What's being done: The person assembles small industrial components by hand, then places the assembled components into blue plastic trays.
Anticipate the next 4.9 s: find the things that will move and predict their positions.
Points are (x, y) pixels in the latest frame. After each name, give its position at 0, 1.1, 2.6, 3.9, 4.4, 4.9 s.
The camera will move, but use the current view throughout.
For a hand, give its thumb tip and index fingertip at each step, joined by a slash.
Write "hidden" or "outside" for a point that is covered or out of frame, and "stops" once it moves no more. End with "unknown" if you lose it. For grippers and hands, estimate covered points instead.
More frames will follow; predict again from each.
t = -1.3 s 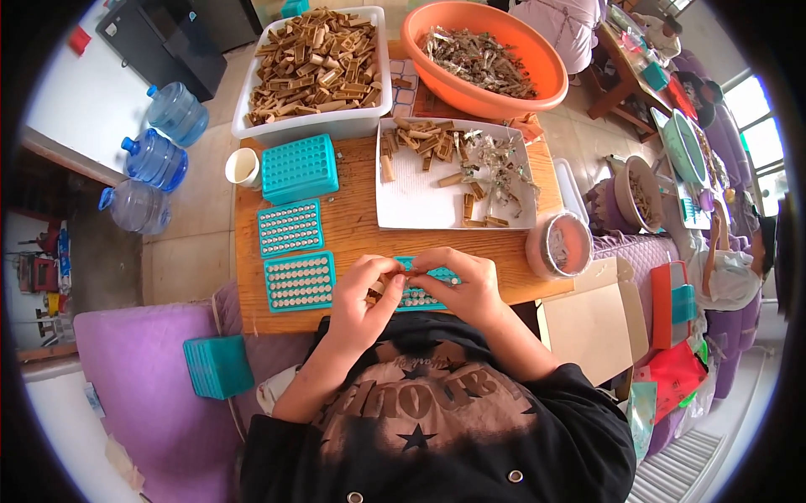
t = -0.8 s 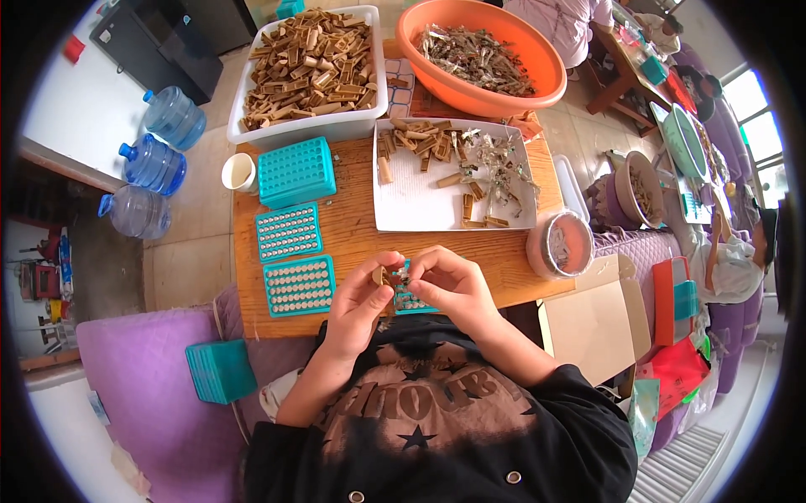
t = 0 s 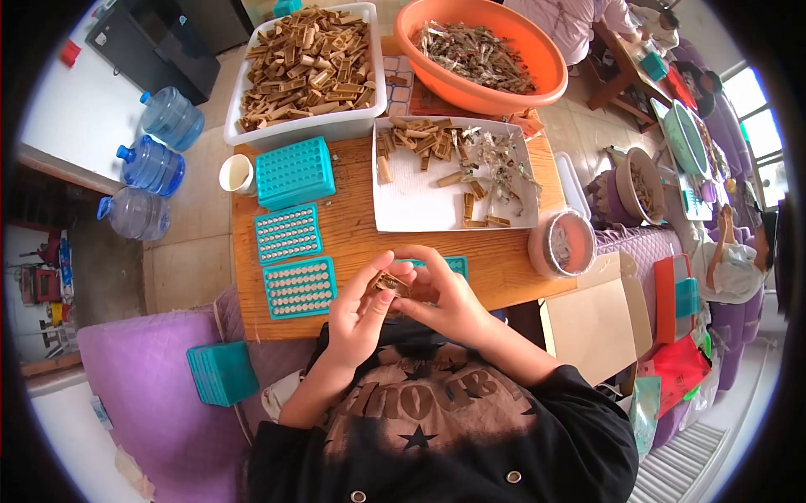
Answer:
left hand: (391, 291)/(389, 252) (367, 282)/(374, 268) (395, 287)/(402, 270) (383, 284)/(393, 271) (398, 290)/(404, 273) (404, 293)/(397, 264)
right hand: (396, 310)/(399, 263) (455, 279)/(453, 269) (423, 289)/(423, 278) (430, 285)/(433, 278) (409, 290)/(411, 280) (406, 284)/(407, 276)

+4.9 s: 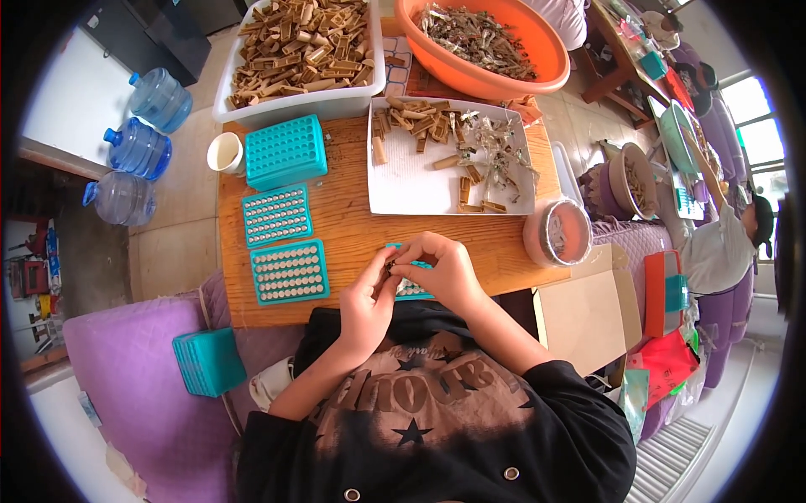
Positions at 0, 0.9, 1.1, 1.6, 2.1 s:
gold battery case with LED wire string: (387, 272) (396, 269) (385, 268) (370, 272) (371, 275)
left hand: (398, 278)/(391, 248) (377, 269)/(385, 249) (372, 268)/(376, 247) (358, 272)/(360, 252) (358, 275)/(361, 256)
right hand: (400, 269)/(402, 261) (400, 247)/(395, 244) (428, 176)/(429, 166) (414, 141)/(424, 119) (403, 167)/(398, 166)

